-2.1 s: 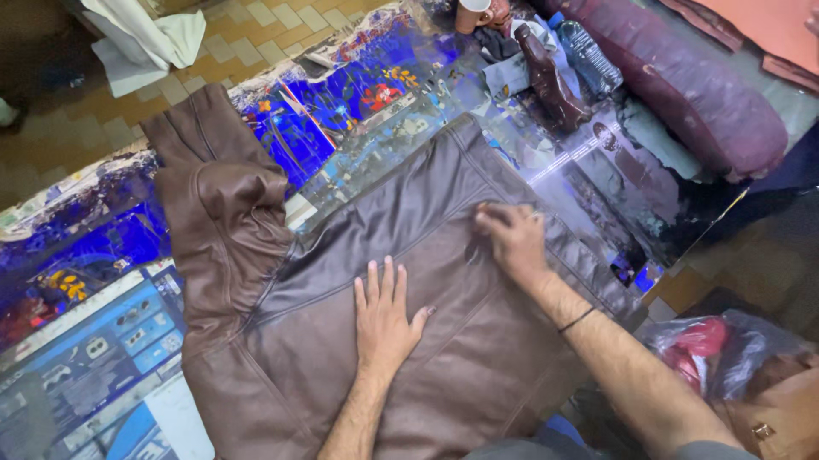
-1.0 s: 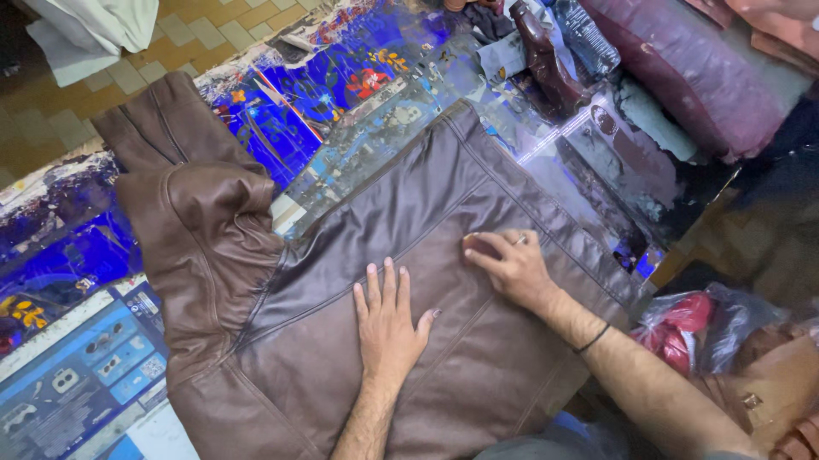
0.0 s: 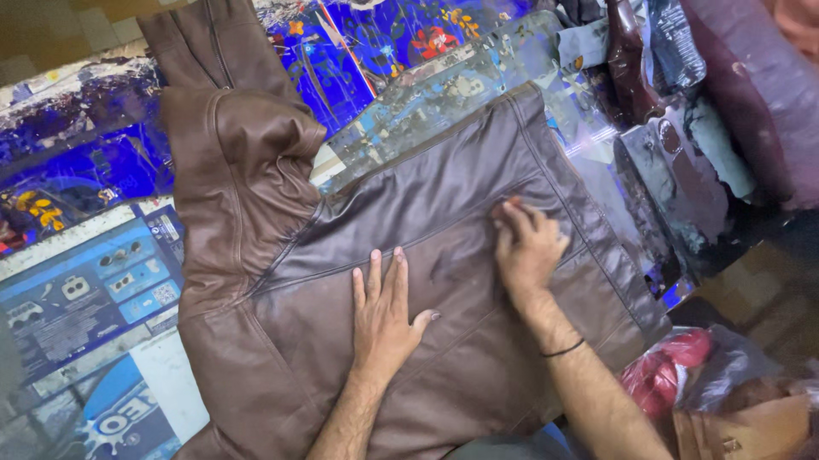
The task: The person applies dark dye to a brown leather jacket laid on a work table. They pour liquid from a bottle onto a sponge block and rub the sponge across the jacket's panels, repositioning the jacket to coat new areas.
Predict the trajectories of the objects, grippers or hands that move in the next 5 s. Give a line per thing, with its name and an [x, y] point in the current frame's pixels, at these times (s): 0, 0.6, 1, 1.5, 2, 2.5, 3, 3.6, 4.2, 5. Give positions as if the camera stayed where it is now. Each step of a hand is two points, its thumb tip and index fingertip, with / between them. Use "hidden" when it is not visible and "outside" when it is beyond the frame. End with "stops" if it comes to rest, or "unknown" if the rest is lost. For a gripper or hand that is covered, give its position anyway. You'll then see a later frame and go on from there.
small dye-stained sponge block: [507, 206] [475, 229] [487, 196] [496, 243] [548, 186] [667, 149] [674, 166] [687, 189] [535, 233] [475, 254]
left hand: [433, 315]/[398, 254] [422, 327]/[391, 268] [411, 332]/[380, 280] [434, 329]/[407, 285] [437, 330]/[404, 285] [425, 329]/[393, 285] [421, 329]/[389, 285] [435, 325]/[403, 280] [440, 336]/[400, 282] [446, 344]/[406, 289]
right hand: [491, 232]/[490, 215] [493, 254]/[474, 244] [501, 223]/[479, 214] [533, 238]/[514, 227] [559, 210]/[541, 199] [645, 168]/[655, 147] [667, 174]/[674, 158] [680, 190]/[694, 173] [533, 259]/[514, 246] [504, 266]/[482, 259]

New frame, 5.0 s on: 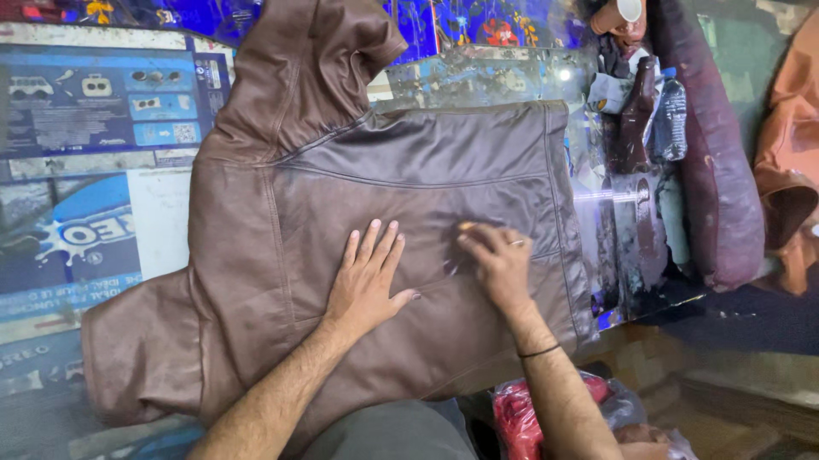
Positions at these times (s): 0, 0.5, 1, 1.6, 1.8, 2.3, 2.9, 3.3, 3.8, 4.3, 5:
small dye-stained sponge block: [466, 230] [498, 251] [532, 219] [503, 224] [461, 230] [484, 214] [445, 195] [409, 202] [457, 194] [503, 224] [473, 224]
left hand: [415, 297]/[399, 236] [410, 299]/[398, 239] [412, 298]/[398, 238] [423, 287]/[416, 223] [422, 290]/[415, 224] [423, 288]/[414, 223] [367, 258]/[352, 194] [367, 258]/[352, 194] [361, 258]/[348, 195] [374, 274]/[366, 229] [427, 289]/[400, 236]
right hand: [486, 249]/[471, 236] [527, 268]/[515, 251] [544, 234]/[541, 219] [510, 243]/[502, 230] [493, 238]/[484, 224] [482, 230]/[485, 214] [434, 211]/[439, 195] [424, 220]/[422, 199] [483, 209]/[476, 194] [519, 241]/[512, 228] [491, 244]/[469, 238]

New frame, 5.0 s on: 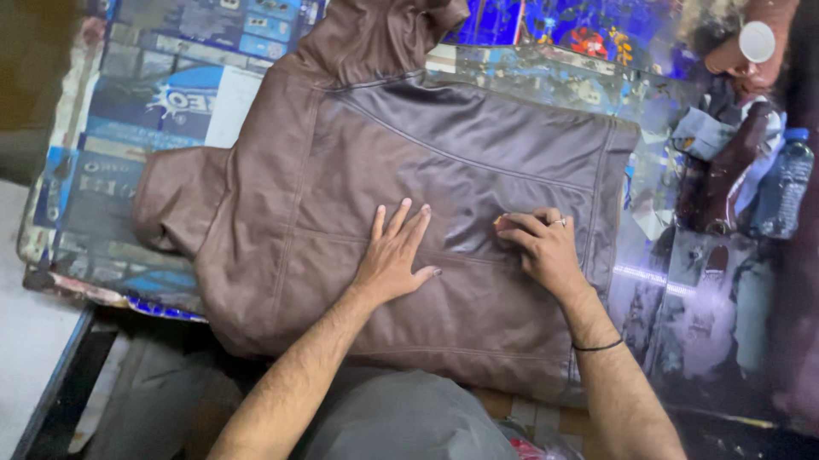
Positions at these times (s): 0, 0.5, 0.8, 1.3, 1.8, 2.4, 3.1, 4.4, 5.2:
small dye-stained sponge block: [503, 225] [511, 253] [485, 258] [541, 266] [542, 261] [519, 258] [589, 262] [720, 327] [730, 313]
right hand: [516, 253]/[493, 237] [515, 259]/[496, 258] [503, 264]/[482, 263] [548, 274]/[534, 274] [553, 274]/[532, 270] [541, 270]/[523, 269] [608, 273]/[584, 269] [696, 332]/[717, 319] [710, 317]/[731, 309]

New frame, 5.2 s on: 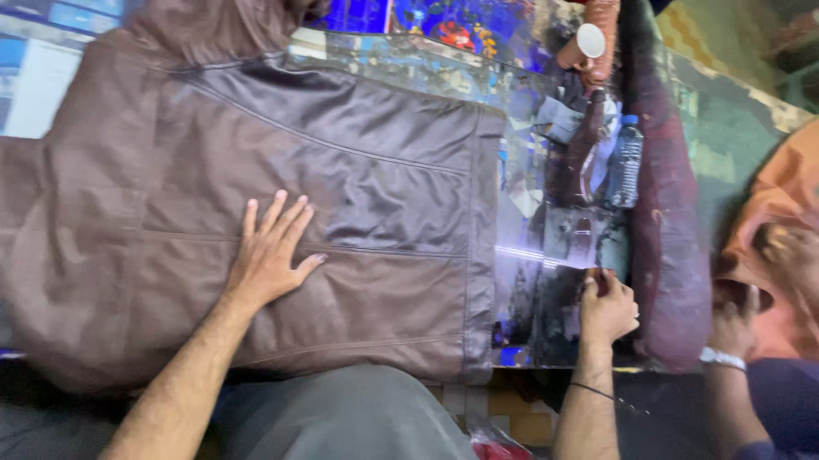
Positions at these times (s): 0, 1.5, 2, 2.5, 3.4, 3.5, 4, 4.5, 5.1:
small dye-stained sponge block: [598, 279] [268, 169] [295, 153] [275, 129] [285, 145] [280, 135] [221, 112] [203, 103] [199, 171]
left hand: [322, 260]/[309, 208] [238, 234]/[226, 153] [216, 204]/[201, 129] [195, 198]/[176, 113] [193, 115]/[219, 79] [193, 114]/[224, 77] [188, 101]/[206, 48] [186, 98]/[202, 42] [178, 95]/[190, 37]
right hand: [584, 284]/[598, 276] [299, 182]/[290, 160] [289, 175]/[285, 154] [266, 159]/[255, 141] [283, 170]/[274, 151] [277, 162]/[270, 143] [238, 135]/[222, 118] [227, 125]/[208, 112] [215, 182]/[199, 174]

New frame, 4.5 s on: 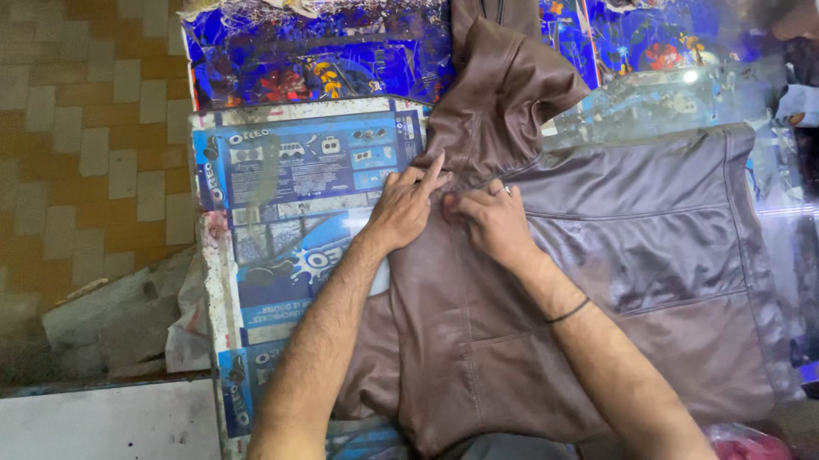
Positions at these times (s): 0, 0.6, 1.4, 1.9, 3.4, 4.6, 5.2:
small dye-stained sponge block: [452, 204] [468, 267] [443, 200] [452, 260] [462, 282] [457, 328] [461, 314]
left hand: [423, 201]/[440, 152] [424, 203]/[437, 155] [418, 243]/[403, 193] [415, 243]/[412, 198] [439, 346]/[422, 294] [442, 371]/[426, 320] [444, 378]/[429, 325]
right hand: [475, 218]/[460, 212] [484, 273]/[471, 270] [466, 217]/[446, 206] [477, 268]/[453, 258] [477, 309]/[454, 296] [485, 342]/[461, 329] [481, 337]/[462, 321]

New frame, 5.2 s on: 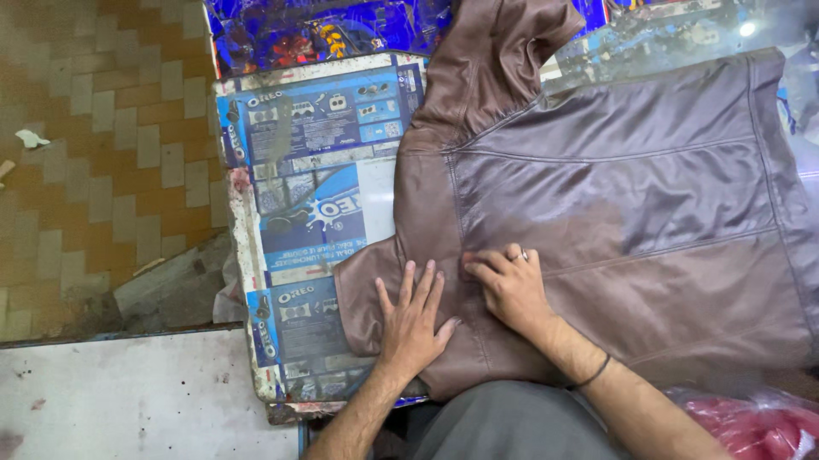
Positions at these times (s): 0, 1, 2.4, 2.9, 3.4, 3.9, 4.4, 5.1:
small dye-stained sponge block: [470, 262] [455, 210] outside outside outside outside [577, 245] [605, 257]
right hand: [489, 284]/[470, 268] [486, 220]/[467, 207] outside outside outside outside [594, 260]/[594, 241] [611, 268]/[611, 255]

